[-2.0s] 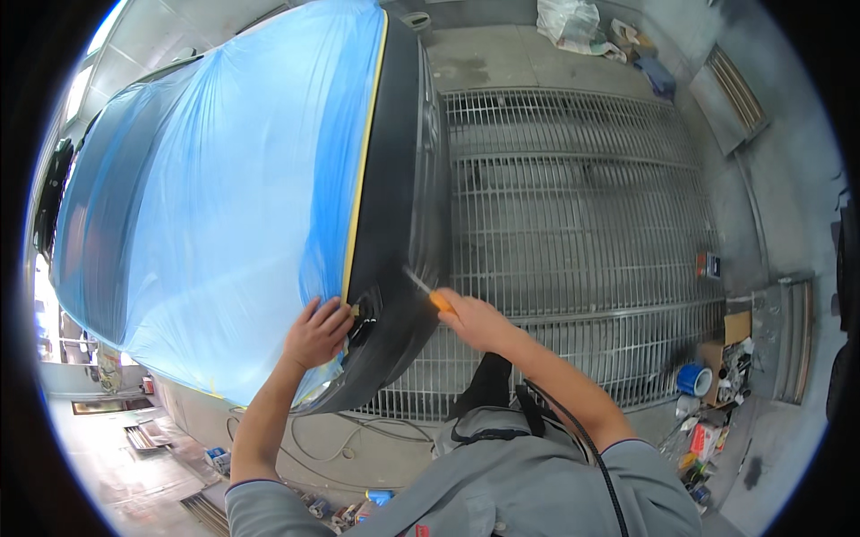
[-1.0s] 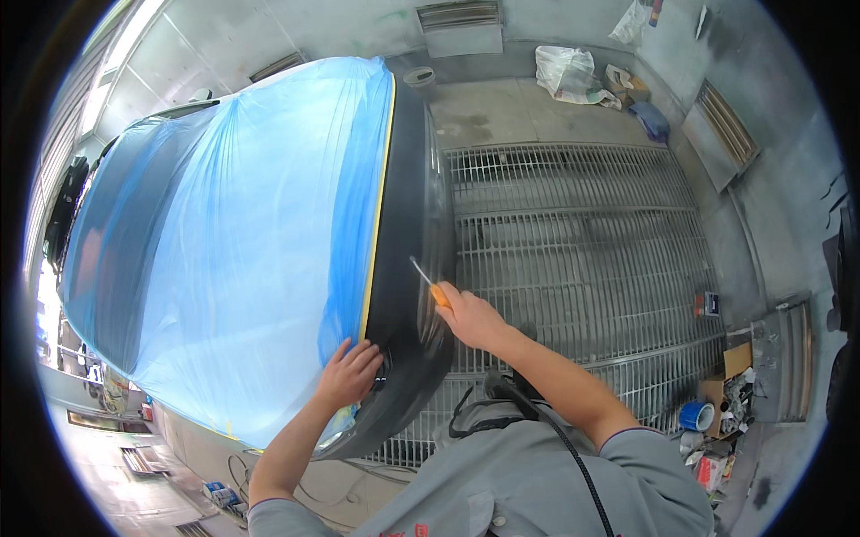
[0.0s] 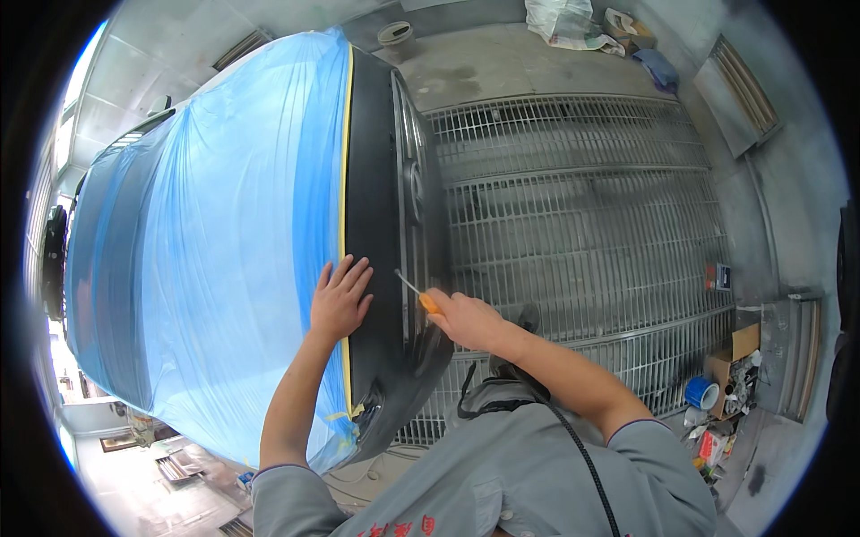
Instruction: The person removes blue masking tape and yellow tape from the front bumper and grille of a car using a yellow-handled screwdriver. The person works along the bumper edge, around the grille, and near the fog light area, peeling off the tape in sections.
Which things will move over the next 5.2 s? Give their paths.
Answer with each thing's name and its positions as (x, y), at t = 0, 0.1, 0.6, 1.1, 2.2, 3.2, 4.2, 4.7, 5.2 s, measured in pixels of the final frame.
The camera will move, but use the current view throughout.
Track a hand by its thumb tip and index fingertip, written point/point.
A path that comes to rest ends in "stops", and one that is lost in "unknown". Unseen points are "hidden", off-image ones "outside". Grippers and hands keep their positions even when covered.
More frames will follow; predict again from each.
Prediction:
air blow gun with yellow-orange handle and thin metal nozzle: (427, 302) (426, 285) (423, 224) (424, 170) (401, 97) (380, 48) (424, 56) (411, 46) (402, 51)
left hand: (368, 296)/(369, 269) (368, 296)/(369, 269) (369, 299)/(370, 272) (368, 303)/(370, 276) (373, 160)/(366, 135) (371, 101)/(363, 84) (369, 113)/(362, 93) stops
right hand: (432, 314)/(435, 296) (429, 300)/(433, 282) (425, 236)/(430, 221) (427, 181)/(433, 172) (405, 99)/(410, 95) (382, 52)/(387, 51) (431, 55)/(431, 57) (419, 44)/(412, 47) (410, 50)/(402, 52)

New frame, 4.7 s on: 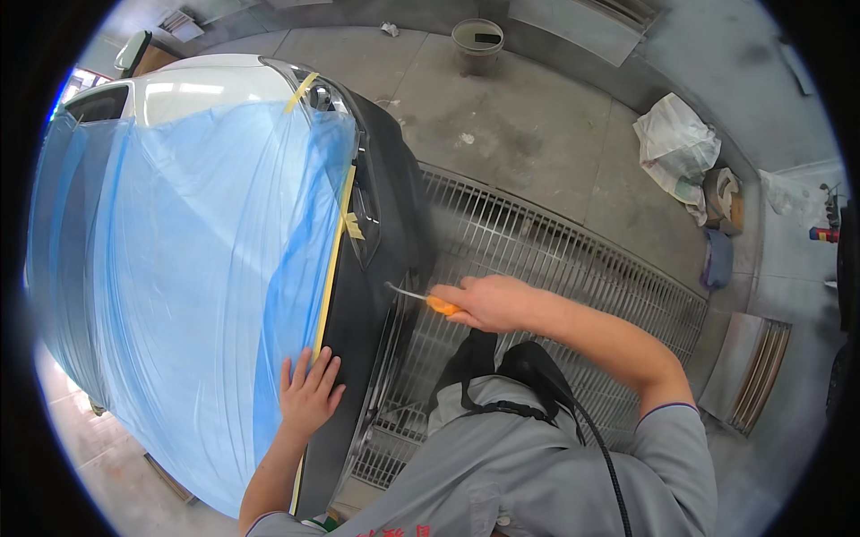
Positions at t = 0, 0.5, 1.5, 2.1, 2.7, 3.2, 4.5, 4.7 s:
air blow gun with yellow-orange handle and thin metal nozzle: (439, 305) (422, 298) (423, 227) (407, 175) (412, 159) (398, 117) (357, 89) (349, 84)
left hand: (338, 385)/(335, 358) (334, 383)/(333, 359) (349, 264)/(340, 229) (351, 271)/(344, 237) (340, 181)/(339, 151) (316, 127)/(312, 100) (317, 134)/(312, 112) (319, 133)/(312, 112)
right hand: (451, 320)/(442, 298) (432, 316)/(422, 293) (431, 240)/(427, 224) (414, 187)/(409, 171) (417, 168)/(410, 154) (407, 123)/(395, 114) (368, 96)/(352, 84) (359, 90)/(345, 80)

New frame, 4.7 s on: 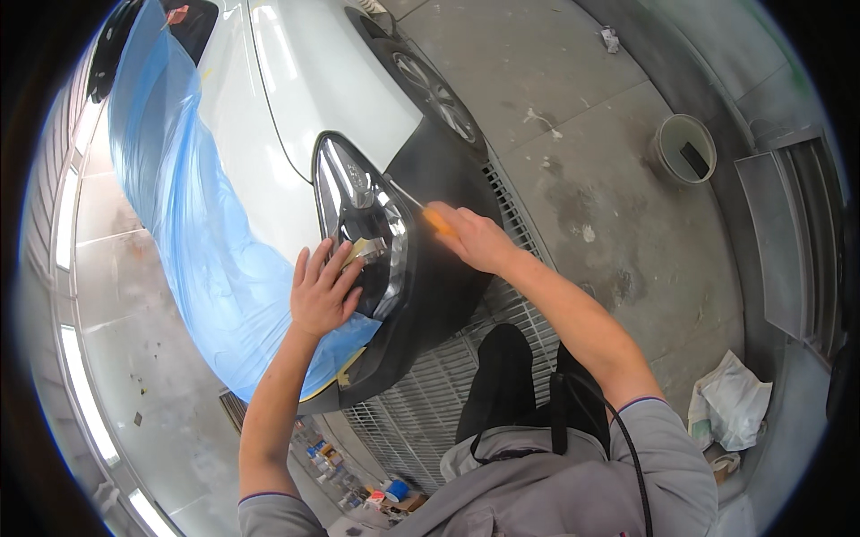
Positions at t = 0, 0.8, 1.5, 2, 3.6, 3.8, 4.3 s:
air blow gun with yellow-orange handle and thin metal nozzle: (434, 217) (423, 211) (457, 137) (467, 146) (390, 401) (365, 421) (333, 440)
left hand: (356, 288)/(360, 258) (364, 285)/(365, 256) (363, 223)/(363, 193) (361, 216)/(363, 190) (496, 500)/(496, 493) (462, 502)/(464, 497) (411, 495)/(413, 491)
right hand: (439, 237)/(434, 207) (420, 228)/(419, 198) (458, 144)/(460, 136) (467, 155)/(465, 141) (394, 412)/(385, 390) (370, 434)/(367, 412) (333, 450)/(335, 431)

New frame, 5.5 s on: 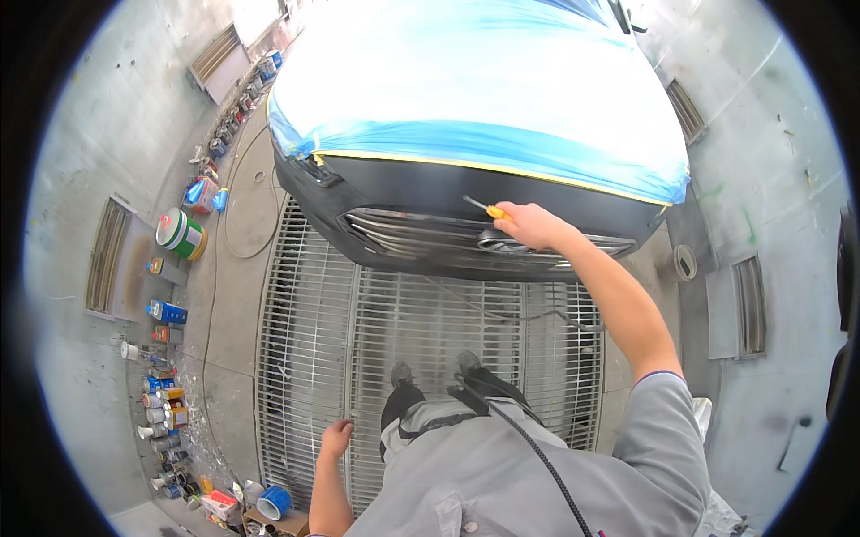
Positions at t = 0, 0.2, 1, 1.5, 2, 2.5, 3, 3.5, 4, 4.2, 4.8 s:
air blow gun with yellow-orange handle and thin metal nozzle: (494, 211) (442, 208) (459, 215) (511, 214) (556, 236) (627, 256) (651, 254) (656, 266) (642, 261) (639, 263) (636, 265)
left hand: (349, 426)/(348, 423) (323, 416)/(321, 413) (386, 195)/(370, 173) (378, 192)/(372, 174) (508, 211)/(526, 194) (551, 216)/(568, 197) unknown
right hand: (493, 221)/(492, 211) (440, 223)/(443, 212) (459, 226)/(461, 216) (515, 227)/(510, 211) (548, 244)/(562, 246) (621, 257)/(624, 262) (647, 251)/(648, 259) (649, 262)/(651, 272) (637, 261)/(637, 264) (634, 263)/(634, 264) (629, 269)/(634, 263)

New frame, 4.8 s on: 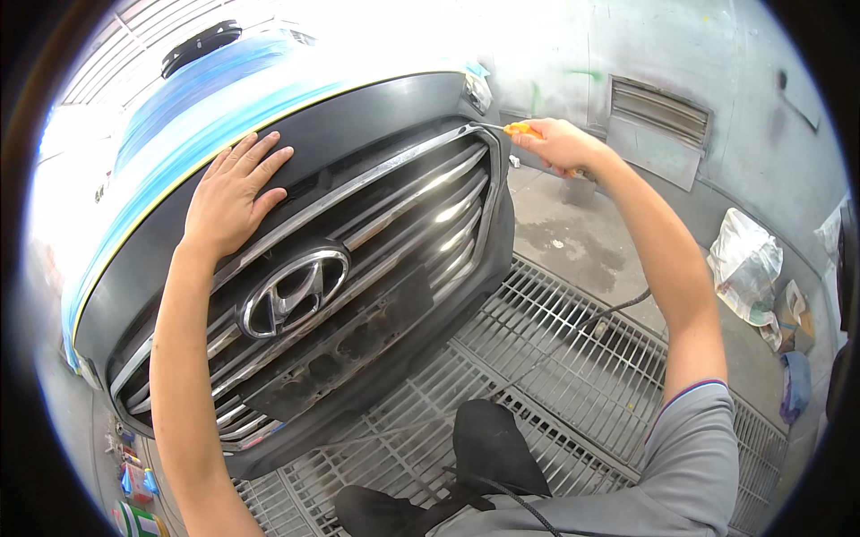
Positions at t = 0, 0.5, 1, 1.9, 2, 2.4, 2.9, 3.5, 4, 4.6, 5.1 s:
air blow gun with yellow-orange handle and thin metal nozzle: (519, 130) (515, 155) (508, 157) (515, 155) (519, 150) (506, 154) (515, 147) (485, 166) (464, 173) (441, 177) (442, 176)
right hand: (515, 138)/(517, 137) (507, 166)/(512, 148) (498, 164)/(501, 155) (508, 162)/(506, 151) (508, 162)/(506, 151) (498, 163)/(494, 153) (501, 158)/(500, 149) (475, 172)/(473, 163) (455, 179)/(452, 172) (433, 189)/(431, 178) (437, 187)/(430, 174)

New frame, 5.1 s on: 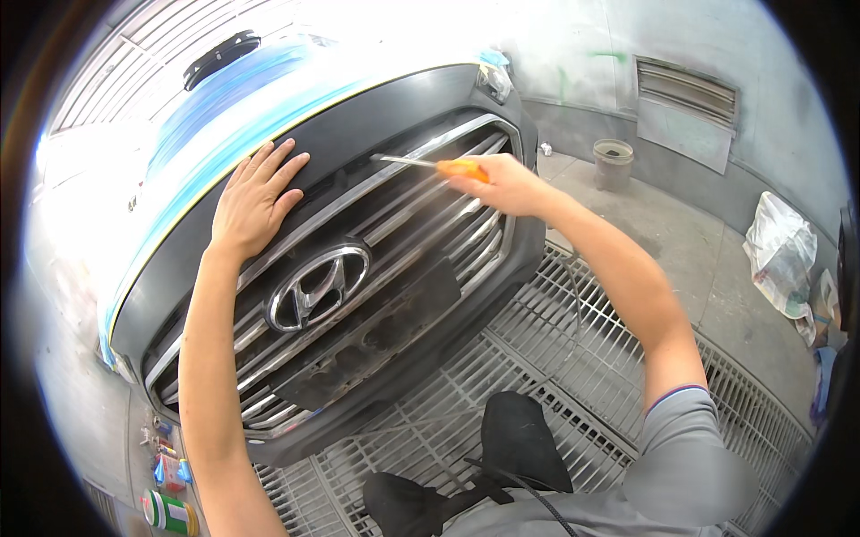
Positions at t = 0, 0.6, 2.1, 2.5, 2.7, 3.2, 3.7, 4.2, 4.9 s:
air blow gun with yellow-orange handle and thin metal nozzle: (457, 169) (526, 125) (519, 120) (461, 139) (444, 148) (527, 106) (469, 128) (482, 139) (474, 157)
right hand: (451, 180)/(446, 168) (517, 133)/(527, 142) (507, 129)/(518, 140) (449, 149)/(464, 157) (437, 162)/(454, 165) (519, 117)/(541, 129) (463, 145)/(488, 151) (474, 152)/(500, 164) (465, 166)/(470, 168)

